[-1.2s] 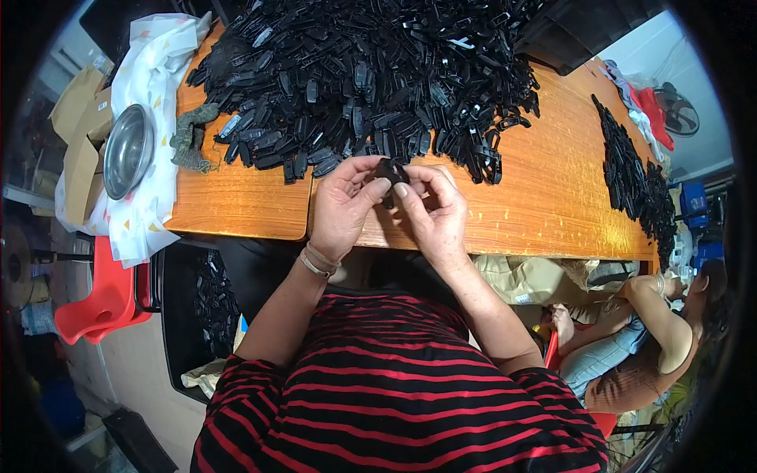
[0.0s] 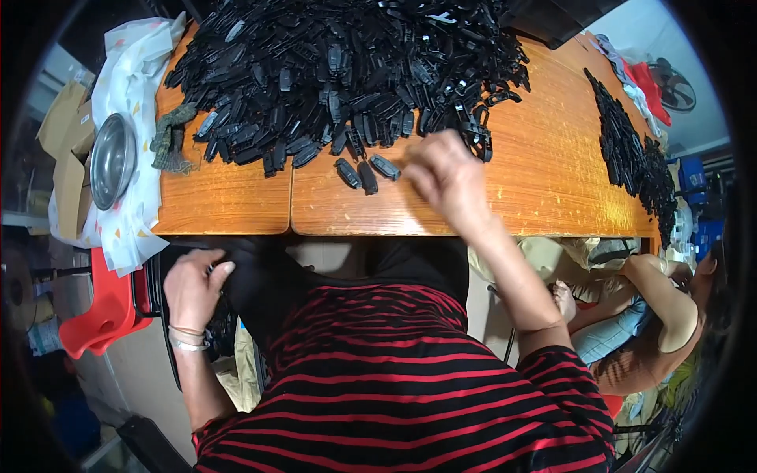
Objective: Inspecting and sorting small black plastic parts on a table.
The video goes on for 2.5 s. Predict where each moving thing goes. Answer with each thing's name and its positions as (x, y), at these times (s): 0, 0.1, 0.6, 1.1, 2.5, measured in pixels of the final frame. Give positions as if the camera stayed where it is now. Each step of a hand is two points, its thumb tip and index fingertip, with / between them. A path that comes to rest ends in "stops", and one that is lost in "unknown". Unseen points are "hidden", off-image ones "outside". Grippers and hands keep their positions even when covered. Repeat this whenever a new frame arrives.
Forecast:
black oblong plastic part: (348, 174) (348, 174) (358, 178) (365, 176) (343, 214)
thin black plastic piece: hidden hidden (442, 107) (384, 179) hidden
left hand: (230, 257)/(225, 248) (228, 243)/(224, 225) (345, 176)/(351, 159) (349, 181)/(358, 164) (328, 189)/(350, 209)
right hand: (410, 174)/(410, 155) (440, 142)/(432, 122) (446, 118)/(442, 104) (376, 190)/(380, 170) (331, 235)/(338, 187)

